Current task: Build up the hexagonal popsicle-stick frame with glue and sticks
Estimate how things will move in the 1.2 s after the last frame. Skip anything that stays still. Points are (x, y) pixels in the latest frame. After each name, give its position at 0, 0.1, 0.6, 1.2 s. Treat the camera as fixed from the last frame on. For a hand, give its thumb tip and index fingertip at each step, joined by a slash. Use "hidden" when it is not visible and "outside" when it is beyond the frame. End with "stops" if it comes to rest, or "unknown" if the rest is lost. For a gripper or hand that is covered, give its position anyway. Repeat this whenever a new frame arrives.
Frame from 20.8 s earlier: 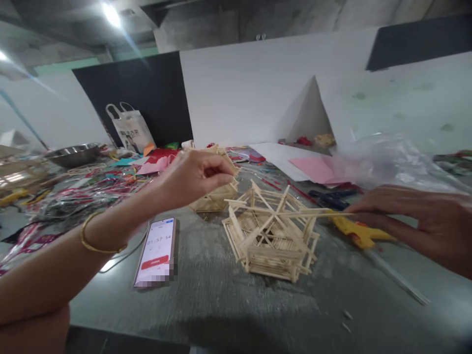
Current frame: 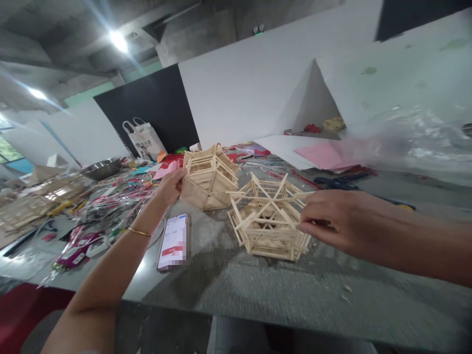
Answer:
thin wooden stick: (285, 224) (284, 224) (276, 212) (289, 219)
left hand: (189, 171)/(191, 174) (188, 170)/(190, 173) (250, 207)/(252, 204) (272, 218)/(275, 224)

